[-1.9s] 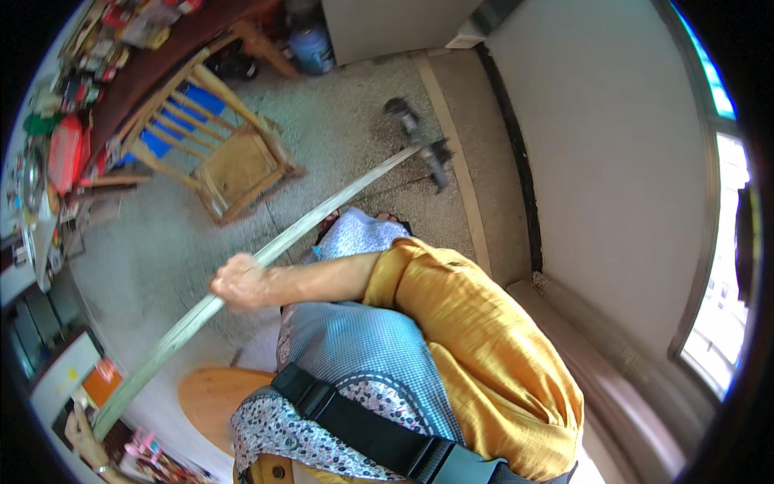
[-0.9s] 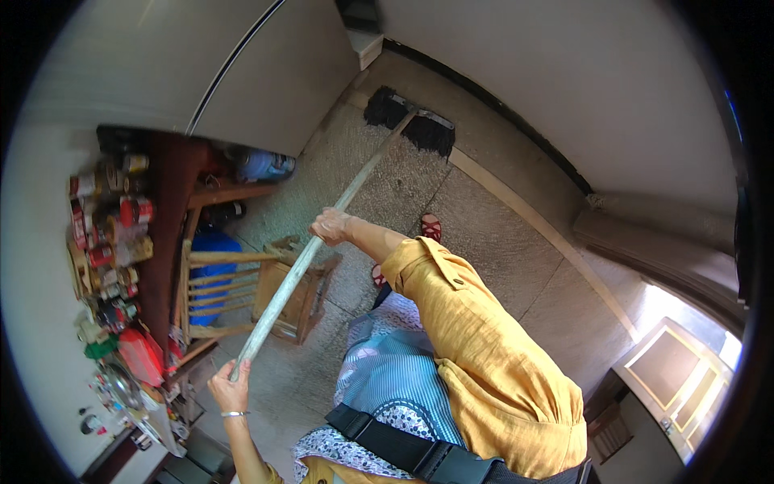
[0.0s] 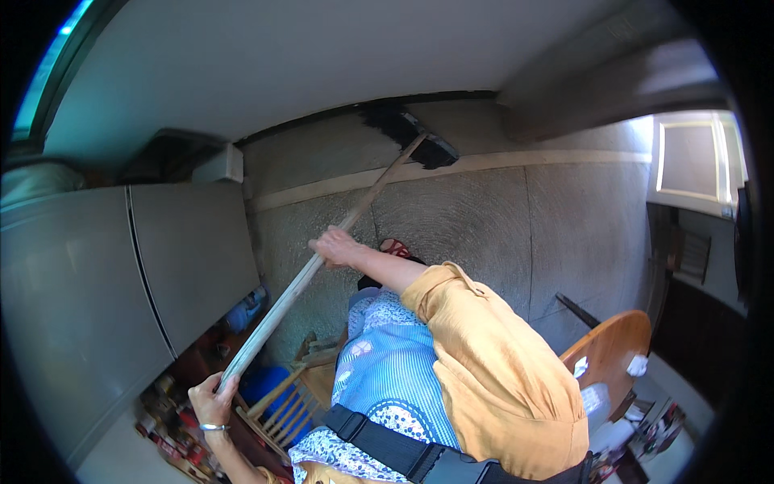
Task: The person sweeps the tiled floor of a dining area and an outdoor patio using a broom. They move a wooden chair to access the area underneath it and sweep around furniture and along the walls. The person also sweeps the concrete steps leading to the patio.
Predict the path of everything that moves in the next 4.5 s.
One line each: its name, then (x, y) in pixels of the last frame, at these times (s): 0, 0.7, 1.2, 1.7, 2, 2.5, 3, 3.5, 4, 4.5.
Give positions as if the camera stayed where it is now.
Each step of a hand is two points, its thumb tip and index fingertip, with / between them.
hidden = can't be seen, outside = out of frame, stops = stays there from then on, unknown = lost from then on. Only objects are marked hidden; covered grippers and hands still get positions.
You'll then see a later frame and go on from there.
long-handled mop: (351, 220) (397, 202) (431, 150) (517, 122) (542, 112) (591, 117) (608, 118) (615, 112) (640, 109) (671, 122)
left hand: (234, 378)/(223, 377) (280, 314)/(263, 305) (250, 233)/(231, 220) (412, 131)/(389, 120) (474, 95)/(458, 87) (552, 95)/(538, 83) (585, 105)/(569, 94) (589, 102)/(581, 97) (648, 74)/(642, 74) (691, 68)/(686, 68)
right hand: (328, 259)/(322, 251) (369, 220)/(365, 210) (359, 178)/(359, 166) (478, 128)/(484, 119) (501, 115)/(510, 108) (554, 106)/(555, 106) (584, 109)/(583, 111) (597, 107)/(596, 108) (614, 108)/(615, 106) (648, 111)/(649, 112)

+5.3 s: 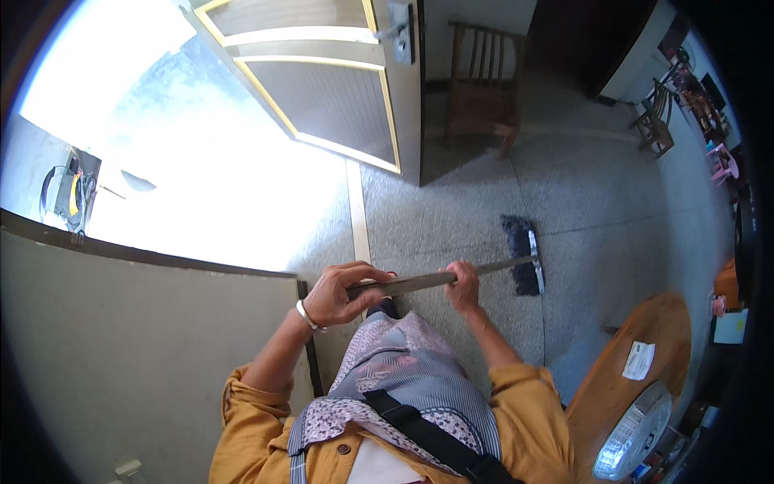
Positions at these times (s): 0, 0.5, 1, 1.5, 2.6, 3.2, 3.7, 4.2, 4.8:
long-handled mop: (457, 276) (523, 263) (521, 278) (491, 287) (465, 277) (455, 284) (464, 283) (427, 292) (473, 271)
metal door with gold trim: (327, 79) (305, 17) (289, 36) (207, 140) (175, 179) (185, 144) stops
left hand: (376, 300)/(385, 279) (408, 48)/(395, 27) (380, 82)/(359, 66) (252, 176)/(215, 165) (184, 208)/(176, 212) (170, 203)/(157, 203) (337, 269)/(356, 280) (249, 310)/(251, 311) (341, 278)/(343, 275)
right hand: (445, 271)/(452, 275) (518, 241)/(520, 251) (512, 260)/(515, 270) (486, 273)/(491, 276) (452, 263)/(457, 269) (442, 274)/(446, 277) (444, 278)/(448, 273) (374, 295)/(377, 293) (432, 275)/(434, 271)

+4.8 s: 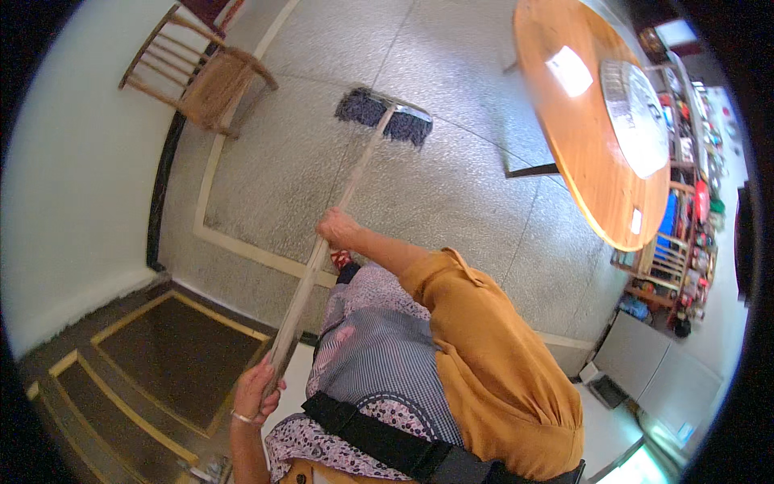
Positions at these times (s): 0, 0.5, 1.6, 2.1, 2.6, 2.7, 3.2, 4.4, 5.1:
long-handled mop: (342, 206) (318, 236) (470, 105) (381, 115) (327, 122) (352, 126) (361, 149) (528, 200) (459, 206)
left hand: (272, 367)/(276, 354) (197, 369)/(203, 356) (425, 97)/(421, 104) (222, 123)/(228, 128) (143, 108)/(150, 114) (173, 107)/(181, 114) (189, 122)/(197, 127) (479, 177)/(467, 179) (317, 157)/(306, 161)
right hand: (333, 239)/(330, 235) (298, 266)/(298, 263) (466, 122)/(470, 108) (348, 135)/(353, 132) (276, 140)/(278, 135) (306, 143)/(307, 137) (316, 160)/(319, 161) (505, 196)/(513, 191) (413, 196)/(418, 197)

